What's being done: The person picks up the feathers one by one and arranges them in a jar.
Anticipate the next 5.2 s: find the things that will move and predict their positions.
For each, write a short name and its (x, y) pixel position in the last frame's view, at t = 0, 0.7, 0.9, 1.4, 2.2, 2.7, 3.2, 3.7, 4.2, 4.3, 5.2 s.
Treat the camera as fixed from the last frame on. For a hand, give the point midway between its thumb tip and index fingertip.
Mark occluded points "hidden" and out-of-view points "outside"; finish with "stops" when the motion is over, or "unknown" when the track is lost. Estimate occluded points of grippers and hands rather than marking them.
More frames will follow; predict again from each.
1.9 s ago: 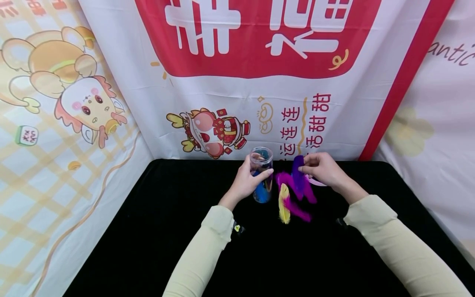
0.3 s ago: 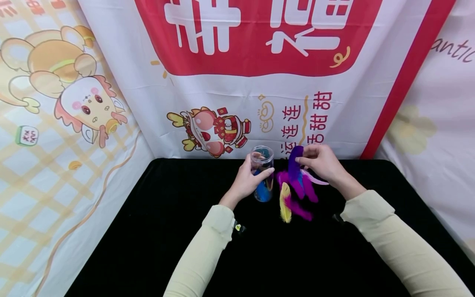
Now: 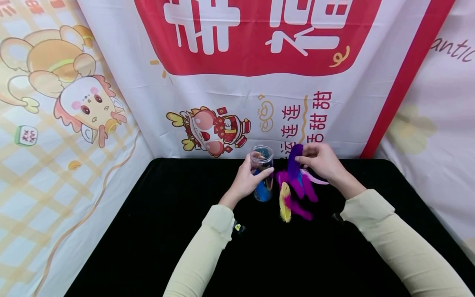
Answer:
dark purple feather: (294, 161) (294, 159) (294, 157) (293, 156) (290, 151) (288, 148) (287, 145) (286, 142) (285, 138) (284, 137) (281, 134)
right hand: (293, 158) (293, 156) (292, 155) (291, 153) (288, 146) (288, 144) (287, 141) (288, 139) (287, 136) (286, 135) (283, 132)

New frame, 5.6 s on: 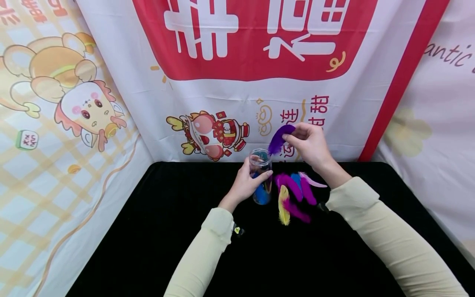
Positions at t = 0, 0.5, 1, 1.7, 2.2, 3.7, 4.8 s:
dark purple feather: (278, 138) (275, 144) (271, 147) (268, 150) (266, 153) (259, 185) (259, 185)
right hand: (279, 136) (277, 140) (273, 145) (268, 148) (265, 151) (265, 152) (275, 169)

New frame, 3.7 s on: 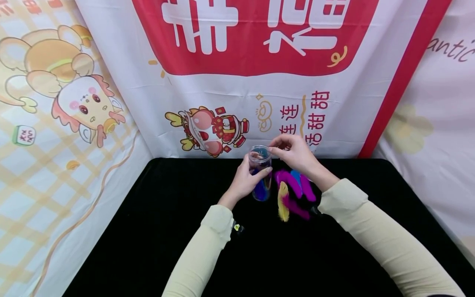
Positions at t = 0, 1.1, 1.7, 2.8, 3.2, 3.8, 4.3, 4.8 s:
right hand: (265, 148) (275, 165) (280, 178) (287, 199) (284, 204) (286, 203) (289, 204) (290, 200)

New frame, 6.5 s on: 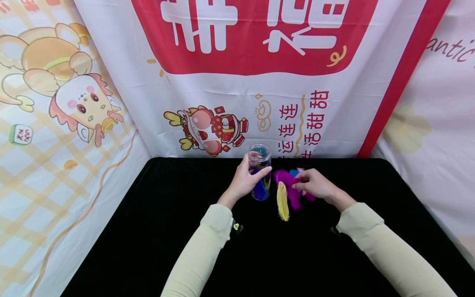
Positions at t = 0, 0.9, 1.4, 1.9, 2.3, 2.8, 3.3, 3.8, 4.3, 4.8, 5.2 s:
magenta feather: (294, 196) (294, 188) (292, 179) (292, 170) (293, 163) (293, 158) (292, 153) (290, 146) (286, 141) (281, 136) (279, 135)
right hand: (289, 186) (289, 180) (287, 171) (289, 160) (289, 154) (289, 149) (289, 144) (287, 138) (285, 131) (280, 126) (278, 125)

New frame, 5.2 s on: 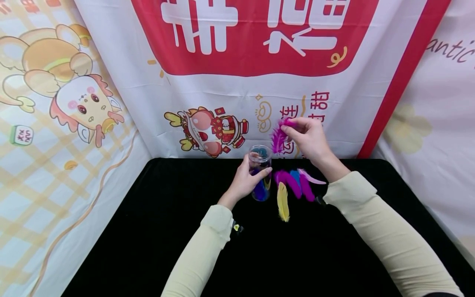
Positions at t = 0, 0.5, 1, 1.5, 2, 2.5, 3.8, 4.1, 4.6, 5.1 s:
magenta feather: (279, 135) (276, 134) (272, 133) (270, 141) (269, 148) (266, 153) (265, 156) (265, 156) (265, 157) (264, 161)
right hand: (278, 126) (276, 125) (273, 124) (271, 133) (268, 141) (267, 146) (262, 150) stops

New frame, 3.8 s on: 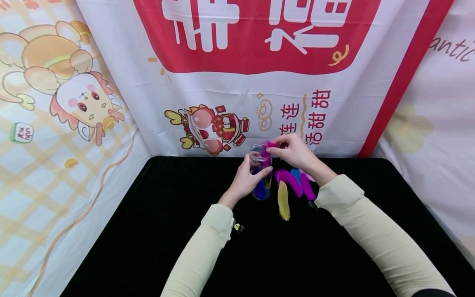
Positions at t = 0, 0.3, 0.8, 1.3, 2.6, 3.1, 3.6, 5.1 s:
magenta feather: (266, 155) (266, 155) (265, 155) (264, 160) (260, 189) stops
right hand: (263, 149) (263, 149) (262, 146) (261, 149) (273, 151) (280, 154) (291, 156) (305, 166)

